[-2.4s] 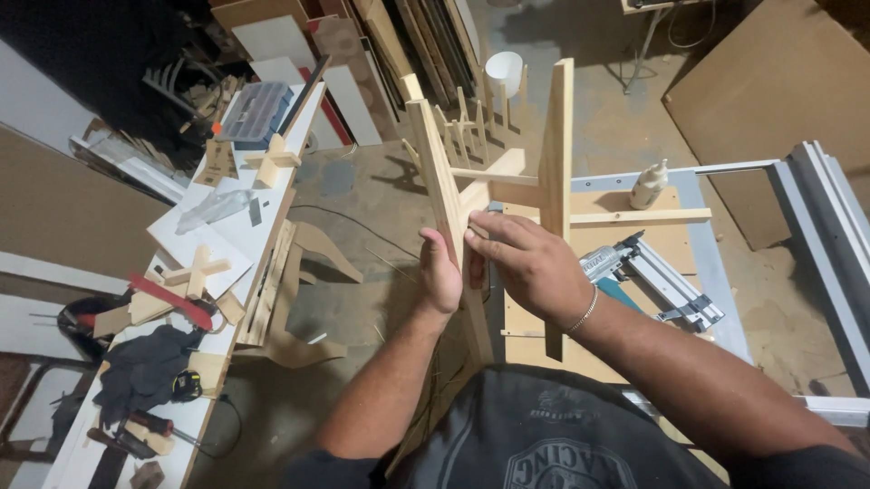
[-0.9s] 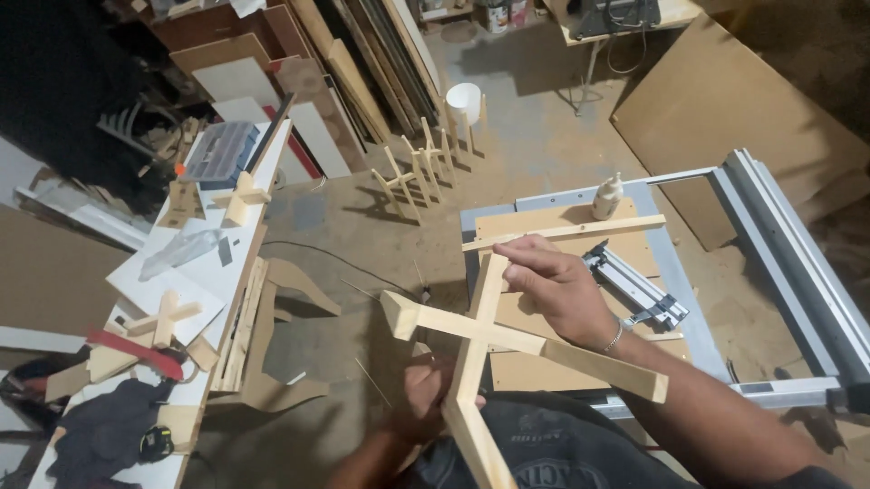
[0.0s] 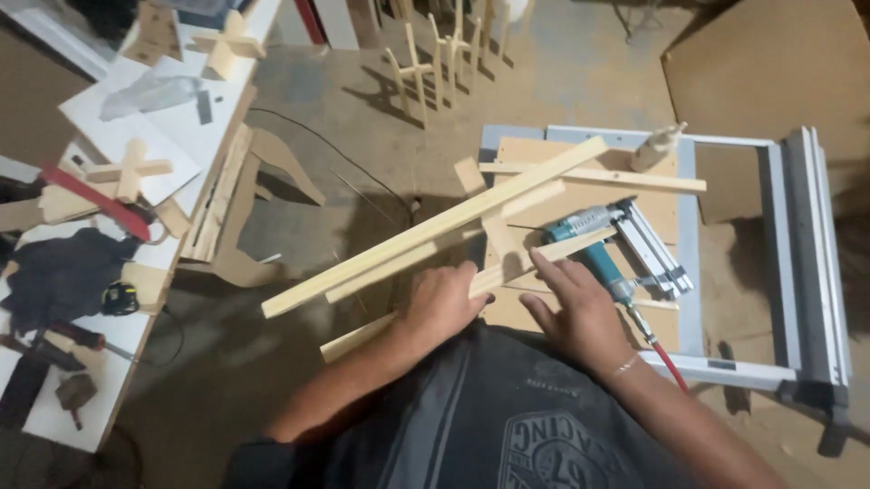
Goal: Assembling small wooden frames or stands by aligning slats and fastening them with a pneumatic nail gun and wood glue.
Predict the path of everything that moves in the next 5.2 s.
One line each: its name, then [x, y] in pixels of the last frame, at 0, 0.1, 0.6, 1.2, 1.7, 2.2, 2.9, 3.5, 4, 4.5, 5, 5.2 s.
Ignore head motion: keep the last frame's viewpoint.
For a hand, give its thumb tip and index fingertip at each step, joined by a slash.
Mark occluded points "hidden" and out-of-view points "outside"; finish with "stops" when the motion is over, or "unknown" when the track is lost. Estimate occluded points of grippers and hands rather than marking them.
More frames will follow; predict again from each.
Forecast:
wooden stand with cross brace and legs: [492, 224] [499, 212] [503, 211] [499, 199] [529, 140] [516, 108] [503, 103] [637, 196] [625, 233] [482, 166] [297, 154] [282, 164]
left hand: [484, 298]/[468, 286] [496, 295]/[479, 284] [497, 296]/[482, 278] [499, 286]/[478, 268] [430, 261]/[455, 249] [413, 116]/[444, 136] [335, 114]/[388, 116] [407, 206]/[408, 220] [415, 224]/[407, 252] [433, 157]/[442, 140] [321, 134]/[275, 101] [310, 131]/[253, 114]
right hand: [527, 298]/[533, 256] [528, 294]/[536, 254] [527, 291]/[515, 265] [570, 255]/[559, 232] [585, 188]/[598, 134] [570, 122]/[570, 99] [553, 110]/[562, 101] [674, 191]/[671, 183] [664, 259]/[686, 237] [503, 182]/[526, 152] [554, 241]/[574, 243] [597, 281]/[607, 256]

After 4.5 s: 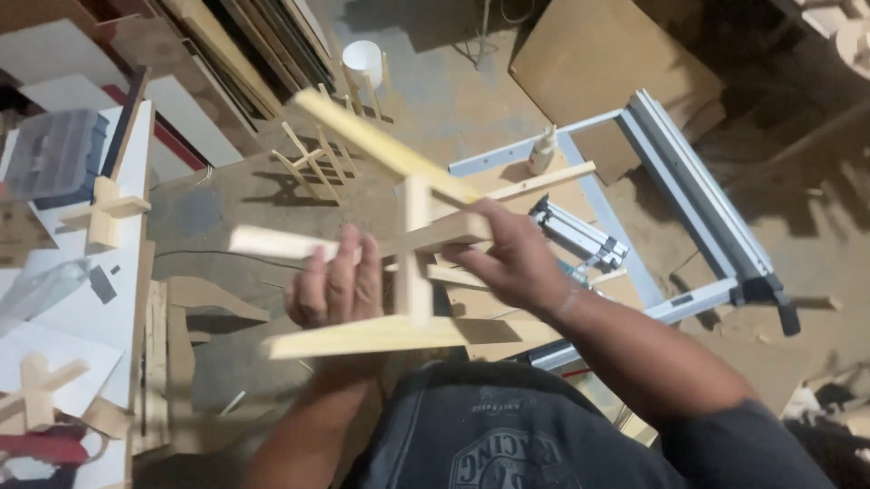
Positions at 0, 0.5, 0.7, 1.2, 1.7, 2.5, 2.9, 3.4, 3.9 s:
wooden stand with cross brace and legs: [415, 244] [230, 304] [219, 322] [300, 311] [353, 298] [387, 204] [387, 189] [376, 182] [395, 123]
tapered wooden leg slat with notch: [523, 187] [523, 187] [523, 187] [523, 187] [511, 191] [497, 134] [475, 155] [474, 143] [495, 88]
teal and silver pneumatic nail gun: [571, 244] [555, 244] [555, 247] [573, 264] [573, 279] stops
left hand: [368, 256]/[371, 239] [246, 273]/[188, 265] [236, 277]/[171, 289] [313, 285]/[245, 280] [325, 265]/[307, 250] [370, 181]/[370, 153] [366, 161]/[375, 137] [371, 129]/[361, 181] [416, 71]/[398, 143]
right hand: [440, 250]/[447, 217] [500, 267]/[517, 261] [551, 283]/[548, 257] [587, 310]/[565, 280] [501, 199]/[495, 193] [515, 141]/[479, 140] [480, 166]/[471, 152] [472, 164]/[466, 142] [476, 102]/[465, 81]

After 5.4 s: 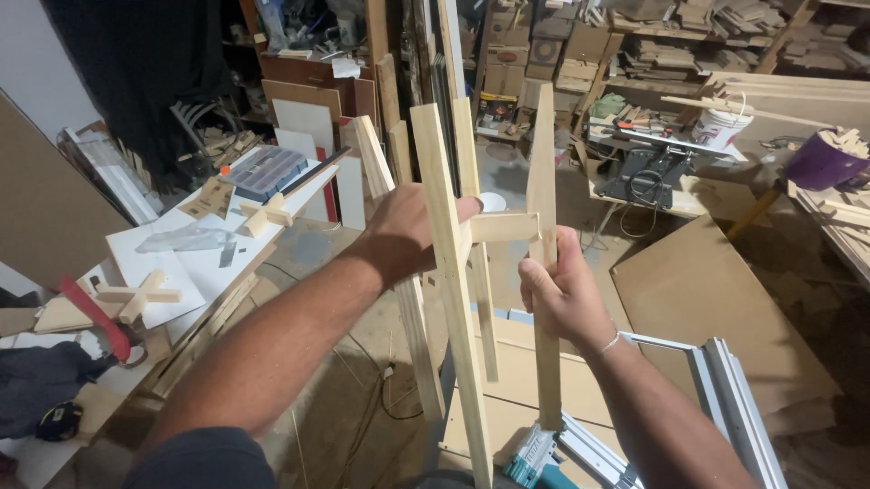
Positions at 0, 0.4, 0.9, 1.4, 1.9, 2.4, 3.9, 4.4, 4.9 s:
wooden stand with cross brace and legs: [466, 231] [464, 229] [429, 259] [438, 334] [445, 283] [425, 261] [439, 242] [450, 251] [446, 241]
tapered wooden leg slat with notch: [545, 258] [544, 255] [480, 282] [489, 414] [509, 286] [437, 316] [442, 316] [461, 313] [429, 290]
left hand: [464, 213]/[446, 242] [462, 212]/[442, 242] [447, 229]/[436, 210] [461, 303]/[471, 314] [467, 264]/[484, 245] [447, 239]/[463, 217] [402, 260]/[401, 241] [430, 279]/[441, 240] [434, 245]/[417, 231]
right hand: [526, 265]/[530, 244] [523, 260]/[533, 237] [490, 319]/[509, 310] [490, 380]/[505, 389] [488, 325]/[499, 335] [500, 296]/[491, 256] [531, 289]/[522, 292] [539, 283]/[529, 284] [564, 319]/[572, 282]

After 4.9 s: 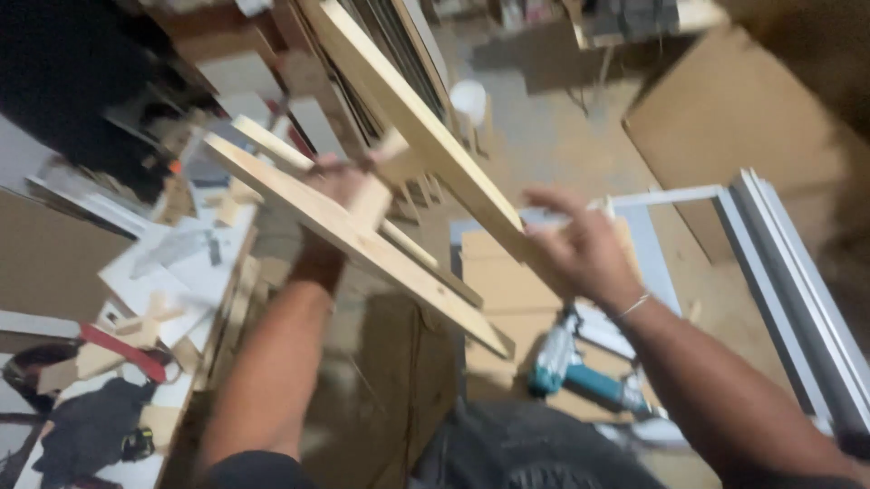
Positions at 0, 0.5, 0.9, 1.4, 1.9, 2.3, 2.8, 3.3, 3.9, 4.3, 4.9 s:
wooden stand with cross brace and legs: [374, 190] [360, 224] [397, 236] [452, 182] [517, 246] [519, 274] [514, 281] [502, 280] [497, 282] [486, 285] [474, 283]
tapered wooden leg slat with notch: [374, 251] [380, 240] [433, 257] [436, 231] [511, 242] [513, 272] [509, 280] [497, 274] [498, 273] [489, 273] [485, 277]
teal and silver pneumatic nail gun: [587, 364] [589, 359] [591, 363] [591, 363] [591, 363] [591, 363] [591, 363] [589, 362] [596, 363] [652, 349] [577, 282]
left hand: [370, 194]/[347, 185] [373, 220]/[360, 232] [397, 244]/[393, 249] [454, 193]/[449, 177] [451, 261]/[450, 272] [475, 285]/[467, 308] [469, 285]/[455, 311] [468, 280]/[458, 300] [484, 274]/[495, 269] [480, 271]/[473, 288] [480, 266]/[465, 301]
right hand: [527, 237]/[527, 191] [571, 394]/[577, 352] [629, 332]/[639, 316] [512, 263]/[507, 262] [491, 343]/[497, 332] [477, 355]/[483, 345] [471, 355]/[479, 346] [550, 391]/[571, 363] [574, 389]/[579, 349] [615, 367]/[623, 377] [515, 270]/[525, 288]

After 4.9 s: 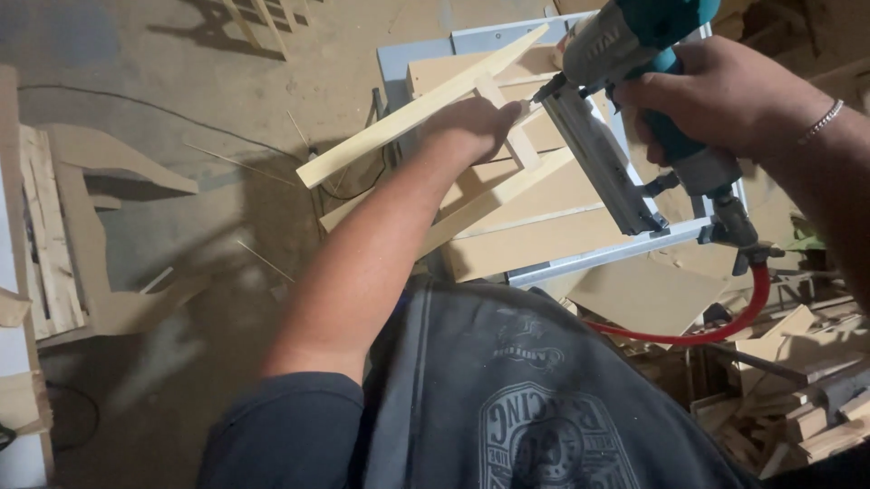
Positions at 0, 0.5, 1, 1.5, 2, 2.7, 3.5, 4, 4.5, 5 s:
wooden stand with cross brace and legs: [506, 122] [504, 126] [502, 126] [504, 124] [503, 128] [501, 124] [502, 122] [502, 123] [511, 120] [513, 84]
tapered wooden leg slat with notch: [523, 111] [521, 114] [520, 111] [521, 110] [523, 112] [520, 108] [521, 107] [521, 108] [526, 101] [502, 48]
teal and silver pneumatic nail gun: [646, 109] [639, 113] [640, 111] [637, 114] [639, 111] [638, 111] [636, 112] [635, 116] [734, 136] [635, 187]
left hand: [520, 96]/[487, 148] [516, 95]/[483, 149] [515, 95]/[482, 144] [519, 96]/[489, 147] [514, 101]/[486, 151] [516, 98]/[488, 146] [513, 97]/[486, 148] [512, 97]/[485, 145] [520, 98]/[496, 139] [479, 61]/[467, 90]
right hand: [624, 93]/[633, 119] [616, 92]/[632, 145] [619, 87]/[639, 139] [620, 88]/[635, 127] [627, 83]/[638, 114] [625, 75]/[639, 109] [627, 84]/[638, 105] [628, 92]/[641, 123] [742, 133]/[724, 133] [625, 220]/[629, 179]

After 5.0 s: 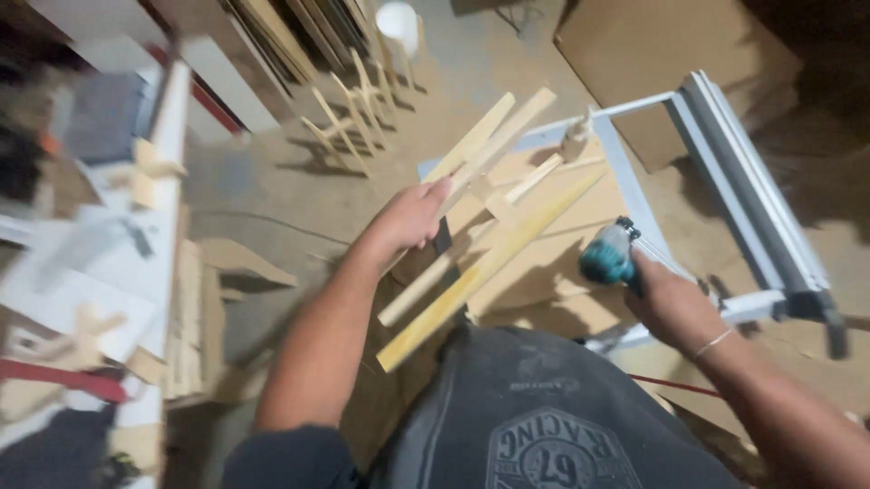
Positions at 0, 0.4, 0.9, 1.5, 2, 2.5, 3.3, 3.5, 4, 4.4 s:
wooden stand with cross brace and legs: [483, 193] [435, 128] [437, 118] [504, 119] [493, 125] [529, 135] [463, 181] [466, 183] [483, 199] [485, 196]
tapered wooden leg slat with notch: [469, 170] [365, 165] [382, 188] [448, 182] [433, 187] [579, 197] [537, 225] [525, 229] [535, 253] [532, 248]
teal and silver pneumatic nail gun: [632, 265] [580, 253] [564, 279] stops
left hand: [447, 182]/[452, 200] [333, 159]/[377, 223] [351, 193]/[415, 244] [433, 193]/[480, 220] [417, 210]/[462, 222] [558, 273]/[490, 212] [506, 300]/[484, 259] [503, 295]/[481, 259] [512, 308]/[492, 271] [513, 305]/[492, 274]
right hand: [627, 297]/[627, 257] [577, 277]/[567, 244] [545, 269]/[536, 233] [506, 187]/[469, 156] [507, 200]/[475, 224] [723, 71]/[649, 10] [559, 248]/[540, 214] [572, 243]/[542, 227] [575, 255]/[543, 239] [574, 256]/[544, 240]

